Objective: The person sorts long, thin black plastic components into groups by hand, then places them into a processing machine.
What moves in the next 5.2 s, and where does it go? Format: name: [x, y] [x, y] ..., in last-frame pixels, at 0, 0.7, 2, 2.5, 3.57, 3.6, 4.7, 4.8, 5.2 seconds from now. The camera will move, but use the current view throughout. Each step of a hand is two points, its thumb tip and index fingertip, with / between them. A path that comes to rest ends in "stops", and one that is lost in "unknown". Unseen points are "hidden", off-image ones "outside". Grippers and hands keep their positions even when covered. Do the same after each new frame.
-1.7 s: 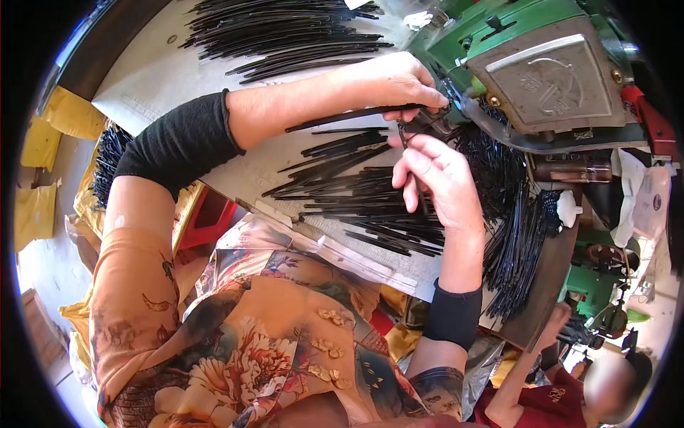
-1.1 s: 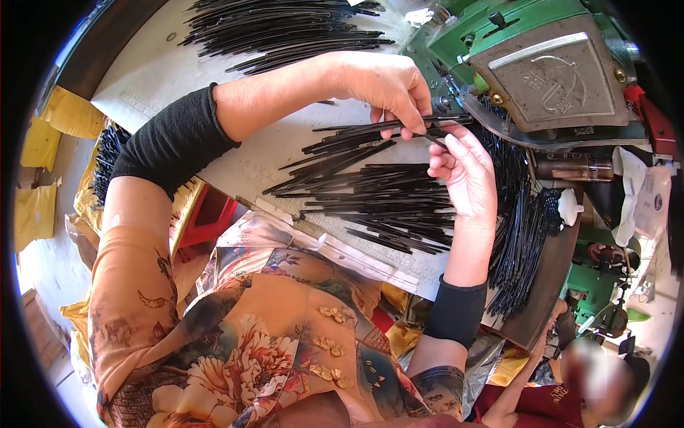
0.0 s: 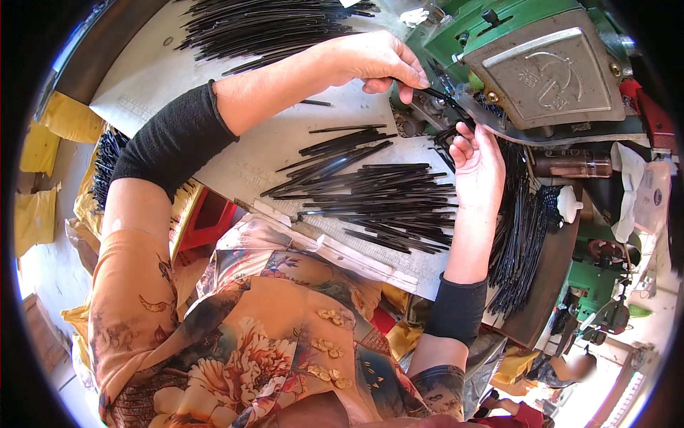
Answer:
black folding rib assembly: [449, 102] [406, 140] [430, 160] [433, 154] stops
bundle of long black ribs: hidden hidden hidden hidden [152, 195] [152, 195] [138, 201] [138, 203] [126, 218]
left hand: [427, 84]/[419, 89] [395, 134]/[385, 135] [89, 145]/[93, 149] [128, 187]/[136, 201] [128, 180]/[134, 189] [128, 178]/[134, 189] [124, 181]/[128, 183] [125, 181]/[129, 183] [113, 194]/[115, 196]

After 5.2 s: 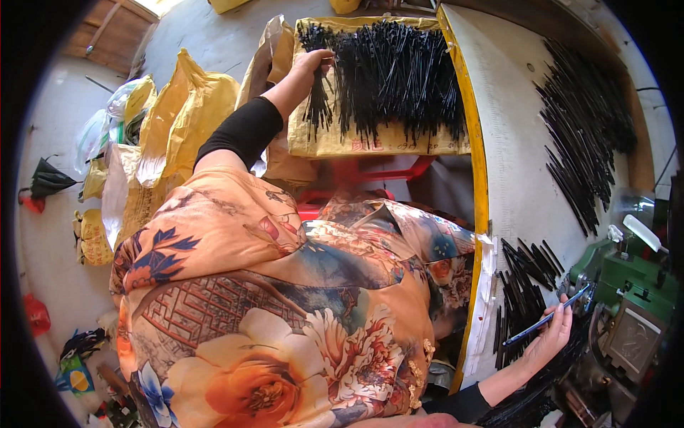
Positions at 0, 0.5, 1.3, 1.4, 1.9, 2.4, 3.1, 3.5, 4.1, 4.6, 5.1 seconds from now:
bundle of long black ribs: [317, 79] [310, 76] [294, 74] [293, 72] [318, 66] [306, 59] [297, 17] outside [566, 46] [554, 46] [555, 50]
left hand: [332, 52]/[330, 56] [327, 60]/[323, 65] [314, 65]/[306, 69] [311, 65]/[303, 68] [335, 45]/[323, 51] [313, 37]/[307, 44] outside outside [605, 55]/[590, 51] [584, 68]/[574, 64] [579, 69]/[569, 68]

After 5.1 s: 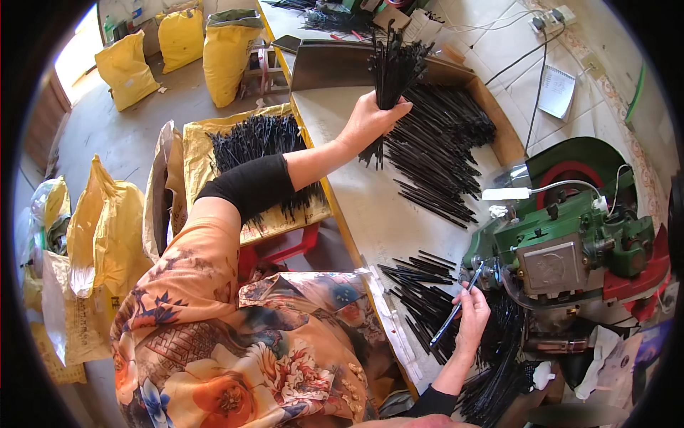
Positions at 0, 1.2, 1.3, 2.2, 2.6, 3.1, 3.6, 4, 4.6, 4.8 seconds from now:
bundle of long black ribs: [386, 102] [427, 211] [425, 219] [424, 238] [419, 243] stops
long thin black rib: hidden hidden hidden hidden hidden hidden [469, 252] [459, 265] [463, 267] [464, 266]
left hand: [409, 107]/[402, 110] [411, 222]/[432, 198] [418, 229]/[432, 206] [415, 248]/[433, 219] [448, 223]/[449, 215] [477, 242]/[469, 235] [492, 254]/[488, 251] [485, 267]/[485, 264] [490, 269]/[493, 266] [492, 269]/[494, 266]

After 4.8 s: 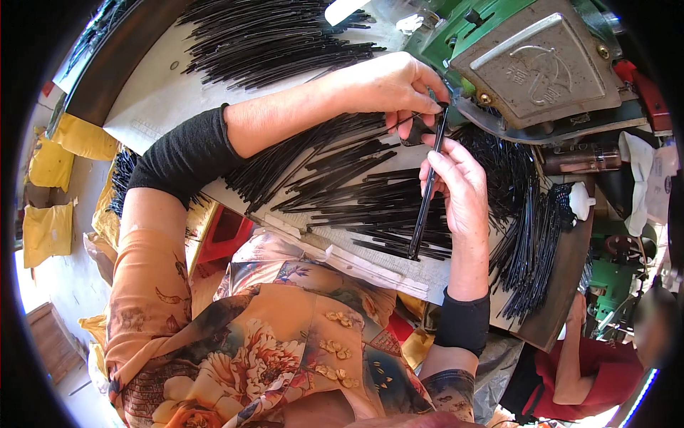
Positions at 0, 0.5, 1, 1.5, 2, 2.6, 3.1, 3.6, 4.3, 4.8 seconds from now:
black folding rib assembly: [429, 184] [420, 182] [420, 186] [420, 185] [422, 180] [414, 184] [453, 196] [531, 256] hidden hidden
long thin black rib: [399, 124] [393, 118] [401, 133] [406, 136] [405, 135] [397, 136] hidden hidden hidden hidden
left hand: [436, 110]/[442, 101] [433, 109]/[423, 114] [440, 113]/[433, 116] [441, 113]/[434, 121] [441, 112]/[433, 121] [435, 108]/[426, 122] [436, 137]/[424, 143] [394, 176]/[398, 159] [394, 165]/[397, 154] [405, 162]/[405, 154]
right hand: [434, 153]/[425, 140] [431, 151]/[420, 140] [439, 140]/[433, 135] [440, 135]/[432, 131] [438, 134]/[430, 131] [434, 128]/[423, 128] [456, 162]/[438, 160] [551, 223]/[562, 213] [487, 174]/[490, 176] [503, 157]/[503, 154]

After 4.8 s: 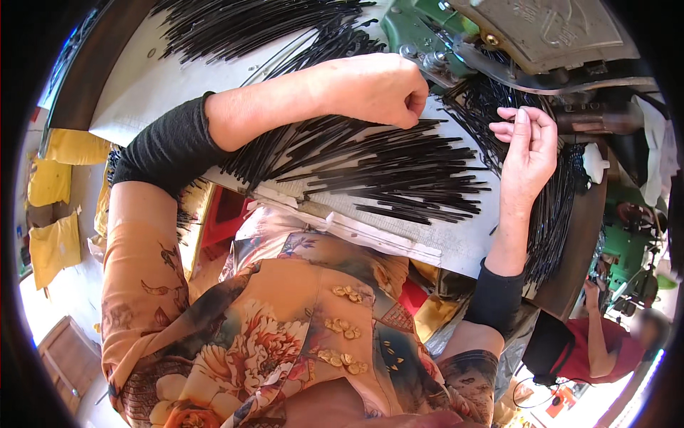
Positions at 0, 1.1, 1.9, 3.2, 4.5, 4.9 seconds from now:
short black channel strut: [407, 105] [415, 103] [407, 68] [438, 82] [434, 104] [435, 105]
thin black wire link: [511, 118] [459, 112] [447, 84] [473, 86] stops
left hand: [409, 119]/[408, 111] [441, 97]/[436, 96] [433, 61]/[428, 72] [442, 70]/[438, 81] [359, 17]/[358, 10] [324, 30]/[321, 21]
right hand: [519, 114]/[517, 110] [463, 104]/[455, 94] [456, 92]/[444, 86] [495, 92]/[488, 81] [487, 86]/[473, 81] [487, 85]/[472, 80]

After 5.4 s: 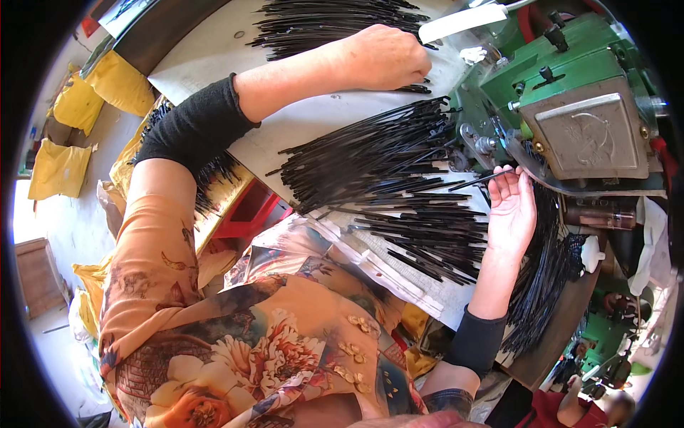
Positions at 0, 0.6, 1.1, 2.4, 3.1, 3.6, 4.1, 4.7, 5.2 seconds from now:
short black channel strut: [481, 180] [460, 217] [472, 218] [470, 174] [501, 153] [501, 149] [499, 150] [484, 168] [466, 218]
thin black wire link: [513, 171] [468, 175] [477, 173] hidden hidden hidden hidden hidden hidden
long thin black rib: [369, 86] [426, 149] [434, 147] [451, 159] [492, 141] [493, 138] [491, 141] [480, 154] [470, 202]
left hand: [417, 74]/[411, 73] [481, 140]/[481, 136] [492, 142]/[493, 136] [470, 167]/[464, 162] [485, 129]/[474, 130] [485, 127]/[477, 130] [485, 130]/[475, 134] [472, 158]/[456, 140] [473, 140]/[462, 138]
right hand: [527, 176]/[516, 166] [474, 170]/[460, 162] [483, 167]/[469, 159] [475, 177]/[469, 169] [523, 175]/[514, 164] [524, 173]/[516, 162] [521, 176]/[515, 167] [483, 183]/[490, 174] [470, 192]/[465, 177]

